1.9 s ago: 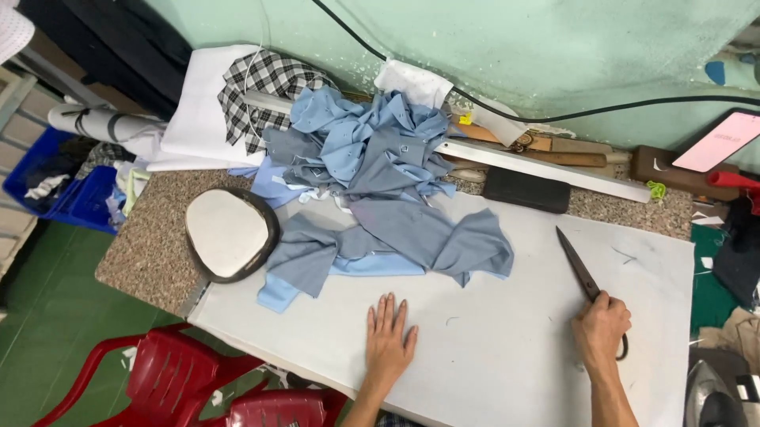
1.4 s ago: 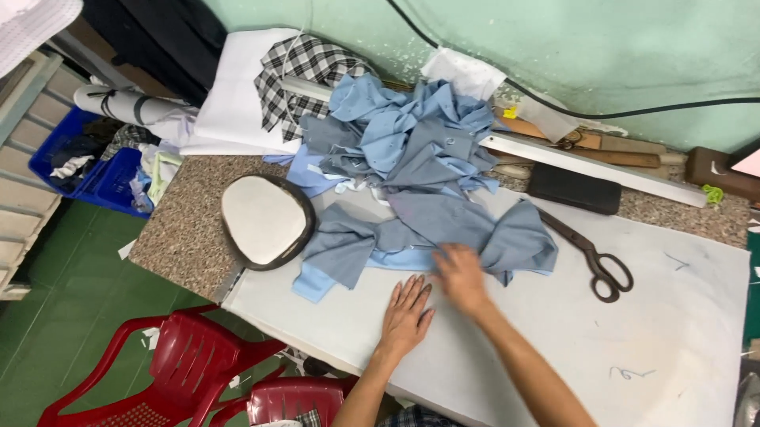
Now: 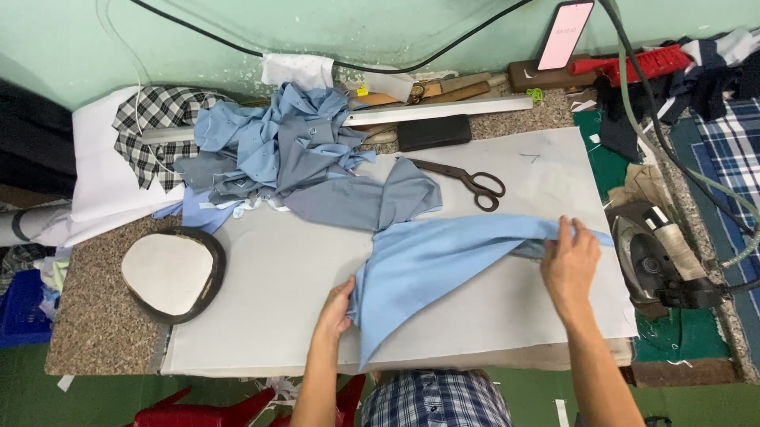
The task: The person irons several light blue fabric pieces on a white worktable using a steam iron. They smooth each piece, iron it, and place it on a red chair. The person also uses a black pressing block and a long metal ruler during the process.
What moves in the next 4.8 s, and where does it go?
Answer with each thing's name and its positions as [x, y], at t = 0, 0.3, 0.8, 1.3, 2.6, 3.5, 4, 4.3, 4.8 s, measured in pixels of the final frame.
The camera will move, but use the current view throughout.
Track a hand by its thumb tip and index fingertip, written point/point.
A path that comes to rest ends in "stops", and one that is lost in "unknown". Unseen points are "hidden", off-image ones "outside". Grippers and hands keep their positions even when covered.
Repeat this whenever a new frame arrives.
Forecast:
light blue fabric panel: [439, 261] [442, 261] [452, 256] [469, 249] [548, 288] [509, 283] [517, 282] [433, 327] outside
grey-blue fabric piece: [362, 202] [362, 202] [362, 202] [362, 202] [369, 204] [315, 181] stops
grey-blue fabric piece: [531, 249] [546, 246] [543, 247] [542, 247] [298, 241] hidden hidden hidden hidden
left hand: [355, 274]/[365, 280] [331, 282]/[362, 287] [340, 291]/[389, 292] [435, 318]/[434, 314] [372, 264]/[341, 234] [414, 187]/[405, 174] [487, 244]/[486, 243] [334, 412]/[335, 413] [314, 410]/[313, 415]
right hand: [550, 240]/[561, 219] [393, 366]/[381, 327] [377, 322]/[387, 292] [427, 308]/[443, 313] outside/[743, 368] [584, 362]/[620, 389] [670, 401]/[652, 405] [528, 407]/outside [559, 405]/outside

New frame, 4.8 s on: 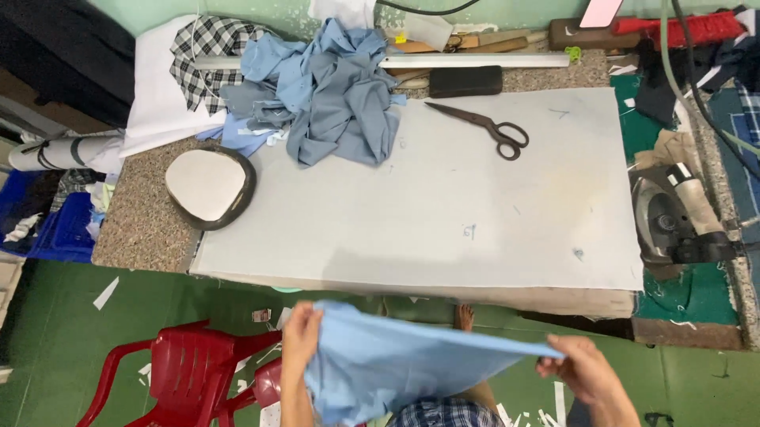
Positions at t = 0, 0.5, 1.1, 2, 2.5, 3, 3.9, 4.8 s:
light blue fabric panel: [410, 362] [422, 225] [422, 236] [412, 250] stops
steam iron: [677, 219] [677, 219] [677, 219] [677, 219] [677, 219] [682, 209] [499, 248] [327, 223]
left hand: [320, 312]/[318, 316] [373, 216]/[359, 200] [311, 280]/[304, 288] [371, 289]/[353, 262] [423, 260]/[403, 232] [639, 270]/[625, 232] [415, 249]/[397, 229] unknown
right hand: [551, 339]/[551, 359] [488, 247]/[506, 218] [485, 300]/[504, 272] [472, 302]/[490, 280] [564, 270]/[579, 250] [701, 240]/[723, 225] [486, 239]/[486, 223] [290, 222]/[311, 208]

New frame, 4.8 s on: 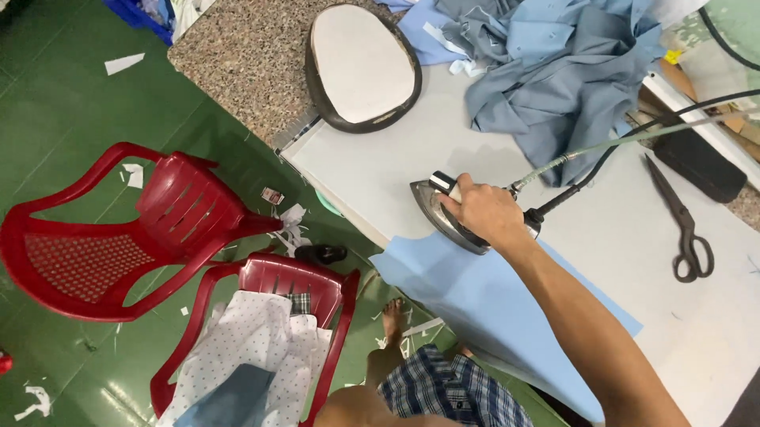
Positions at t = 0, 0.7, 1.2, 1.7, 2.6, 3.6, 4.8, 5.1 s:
steam iron: [461, 213] [557, 307] [636, 334] [671, 327] [669, 327] [640, 321] [596, 279] [591, 279]
black pressing block: [701, 164] [701, 164] [701, 164] [701, 164] [724, 185] [575, 380] [561, 372] [561, 372]
right hand: [444, 199]/[470, 195] [560, 286]/[574, 302] [639, 318]/[647, 329] [675, 307]/[675, 317] [665, 308]/[663, 313] [628, 312]/[645, 307] [588, 277]/[588, 260] [581, 277]/[584, 258]

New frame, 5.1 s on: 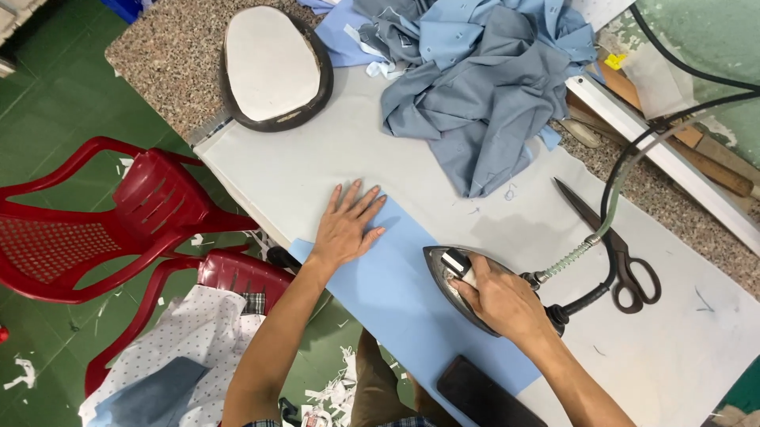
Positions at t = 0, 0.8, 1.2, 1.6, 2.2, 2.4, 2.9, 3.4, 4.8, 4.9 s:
steam iron: [481, 288] [409, 222] [404, 216] [416, 275] [375, 246] [370, 224] [378, 210] [495, 331] [425, 349] [442, 366]
black pressing block: [489, 397] [489, 397] [489, 397] [509, 402] [434, 329] [410, 312] [362, 288] [393, 260] [375, 233] [393, 251]
left hand: [385, 229]/[385, 198] [366, 213]/[364, 176] [420, 322]/[416, 304] outside/[515, 398] [424, 355]/[429, 318] [404, 335]/[403, 298] [360, 314]/[354, 282] [401, 288]/[402, 264] [372, 264]/[380, 238] [387, 282]/[400, 256]
right hand: [456, 284]/[472, 265] [387, 211]/[412, 205] [381, 201]/[410, 199] [388, 276]/[411, 256] [338, 250]/[363, 233] [334, 227]/[359, 211] [345, 198]/[373, 192] [468, 312]/[487, 322] [409, 313]/[423, 329] [432, 331]/[442, 349]

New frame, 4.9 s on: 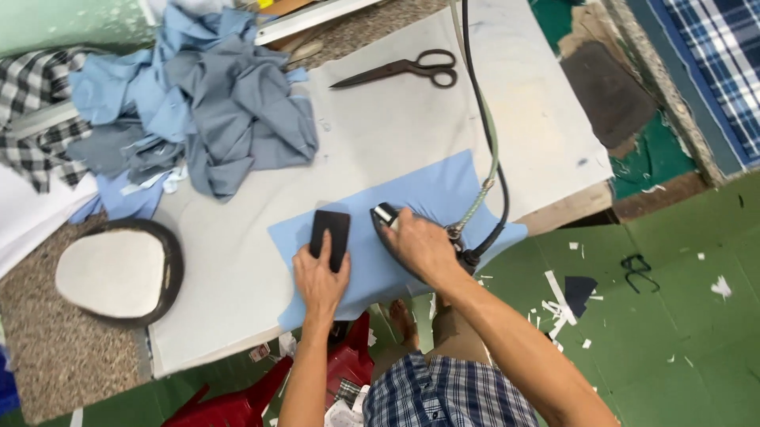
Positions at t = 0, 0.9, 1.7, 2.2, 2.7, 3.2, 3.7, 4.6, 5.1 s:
light blue fabric panel: [374, 243] [374, 243] [374, 243] [374, 243] [374, 243] [374, 243] [374, 243] [374, 243] [378, 228]
steam iron: [413, 240] [483, 192] [538, 109] [524, 82] [441, 172] [452, 168] [467, 157] [523, 134] [524, 135]
black pressing block: [329, 240] [390, 197] [414, 110] [397, 76] stops
left hand: [346, 255]/[328, 235] [405, 211]/[389, 190] [428, 126]/[427, 99] [420, 138]/[408, 112] [376, 215]/[347, 197] [375, 214]/[345, 198] [376, 215]/[346, 198] [375, 215]/[346, 199] [328, 225]/[305, 210]
right hand: [380, 234]/[403, 234] [466, 169]/[486, 176] [519, 90]/[536, 99] [502, 62]/[522, 67] [410, 171]/[430, 166] [429, 153]/[452, 152] [445, 140]/[465, 142] [517, 179]/[526, 135] [417, 198]/[426, 168]

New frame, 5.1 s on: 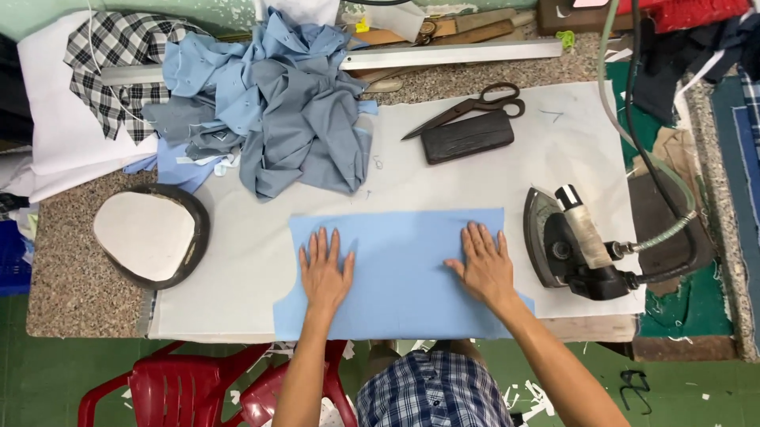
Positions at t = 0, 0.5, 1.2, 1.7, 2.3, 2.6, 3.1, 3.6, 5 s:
light blue fabric panel: [398, 273] [402, 262] [395, 257] [395, 257] [395, 257] [395, 257] [395, 257] [395, 257] [397, 265]
steam iron: [570, 243] [570, 243] [567, 243] [403, 316] [335, 267] [407, 274] [513, 273] [588, 243] [591, 249]
left hand: [352, 255]/[336, 232] [358, 235]/[345, 210] [440, 304]/[423, 276] [288, 312]/[266, 293] [290, 301]/[262, 283] [391, 277]/[364, 248] [403, 277]/[379, 248] [397, 284]/[374, 259] [376, 344]/[370, 339]
right hand: [444, 260]/[464, 232] [495, 238]/[509, 213] [555, 231]/[574, 211] [387, 332]/[394, 304] [310, 259]/[337, 248] [387, 257]/[412, 259] [497, 250]/[516, 258] [574, 219]/[594, 221] [410, 217]/[405, 207]

